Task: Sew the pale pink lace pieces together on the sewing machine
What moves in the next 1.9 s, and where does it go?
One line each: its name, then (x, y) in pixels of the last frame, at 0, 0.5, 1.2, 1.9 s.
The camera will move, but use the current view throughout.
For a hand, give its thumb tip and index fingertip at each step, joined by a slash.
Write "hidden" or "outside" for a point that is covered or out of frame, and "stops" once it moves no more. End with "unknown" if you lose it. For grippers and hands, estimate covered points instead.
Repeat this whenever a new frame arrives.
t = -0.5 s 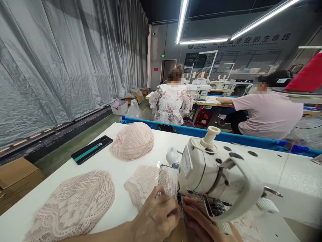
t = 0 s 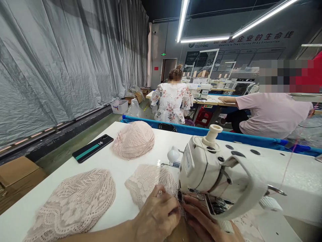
left hand: (180, 212)/(179, 216) (187, 223)/(179, 217) (185, 221)/(179, 216) (181, 214)/(180, 216)

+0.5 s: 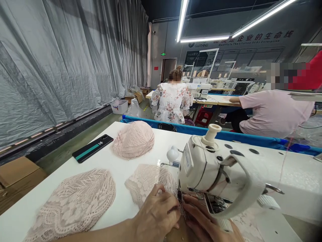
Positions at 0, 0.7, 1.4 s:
left hand: (187, 222)/(178, 216) (185, 220)/(179, 215) (181, 213)/(180, 215)

